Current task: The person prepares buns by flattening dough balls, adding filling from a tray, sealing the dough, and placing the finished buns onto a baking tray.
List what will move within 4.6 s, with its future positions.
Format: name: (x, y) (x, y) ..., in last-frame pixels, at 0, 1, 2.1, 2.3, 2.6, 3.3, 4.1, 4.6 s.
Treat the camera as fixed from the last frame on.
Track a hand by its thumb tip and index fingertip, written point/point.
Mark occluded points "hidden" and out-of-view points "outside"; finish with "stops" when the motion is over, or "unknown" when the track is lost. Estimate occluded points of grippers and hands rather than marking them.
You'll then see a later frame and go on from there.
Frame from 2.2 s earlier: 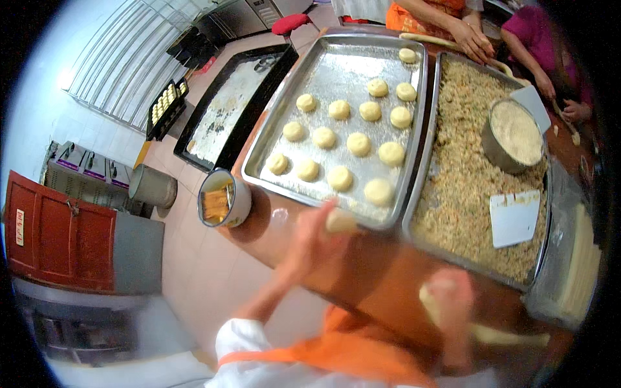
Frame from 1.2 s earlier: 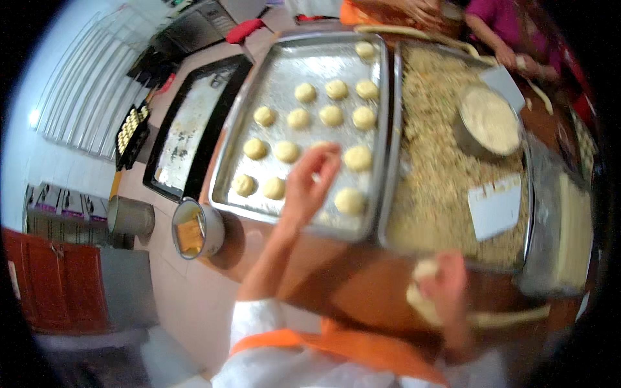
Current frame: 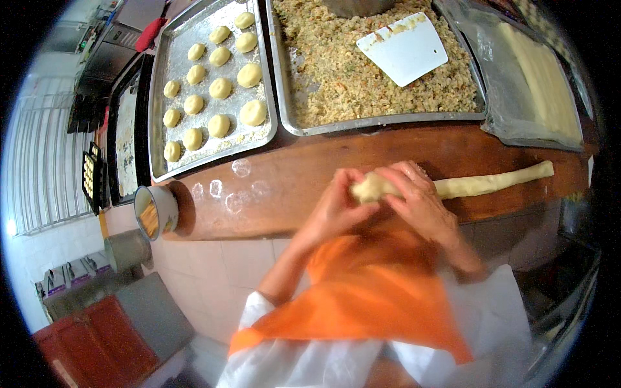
long dough rope: (458, 187) (479, 185) (458, 190) stops
white plastic dough scraper: (405, 48) (405, 48) (405, 20) (407, 38) (372, 50) (384, 40) (348, 57) (458, 21)
left hand: (371, 200)/(369, 173) (371, 159)/(367, 142) (338, 197)/(323, 160) (327, 171)/(306, 133) (325, 79)/(299, 52) (305, 59)/(294, 46) (308, 58)/(297, 46) (305, 61)/(304, 49)
right hand: (384, 197)/(381, 169) (386, 200)/(383, 188) (430, 22)/(427, 14) (419, 31)/(423, 25) (375, 49)/(380, 43) (389, 33)/(398, 27) (362, 56)/(369, 45) (458, 9)/(461, 8)

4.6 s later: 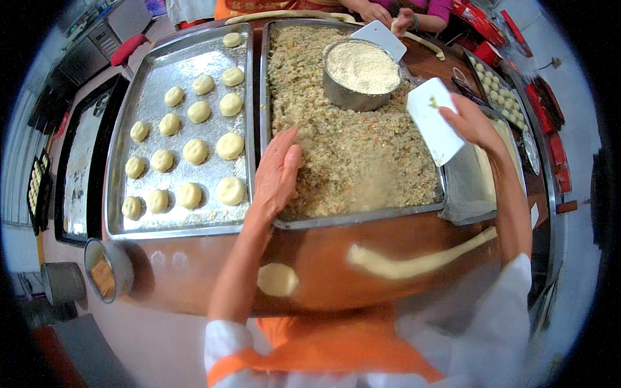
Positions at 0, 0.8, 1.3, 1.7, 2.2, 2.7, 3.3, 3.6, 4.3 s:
piece of dough wrapper: (278, 279) (280, 282) (282, 284) (261, 233) (269, 262) (282, 266) (296, 239) (304, 215) (337, 170)
white plastic dough scraper: (435, 119) (417, 115) stops
left hand: (294, 148)/(291, 132) (290, 273)/(292, 256) (280, 292)/(276, 268) (239, 229)/(250, 206) (250, 263)/(269, 228) (267, 259)/(286, 237) (283, 230)/(299, 205) (289, 202)/(304, 180) (319, 158)/(322, 142)
right hand: (440, 110)/(441, 107) (364, 145)/(360, 126) (326, 180)/(321, 168) (329, 183)/(328, 178) (315, 165)/(313, 159) (327, 181)/(327, 164) (331, 128)/(331, 142) (334, 128)/(331, 145) (353, 175)/(342, 151)

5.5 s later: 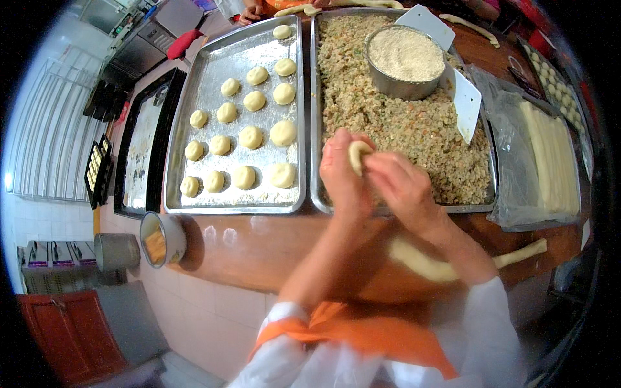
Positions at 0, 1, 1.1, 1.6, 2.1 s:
piece of dough wrapper: (359, 156) (381, 163) (379, 166) (390, 193) (384, 213)
left hand: (338, 133)/(353, 138) (359, 145)/(376, 141) (356, 146)/(375, 142) (390, 189)/(398, 172) (373, 205)/(378, 183)
right hand: (374, 174)/(370, 161) (370, 172)/(371, 136) (369, 182)/(370, 138) (380, 214)/(372, 166) (365, 214)/(367, 196)

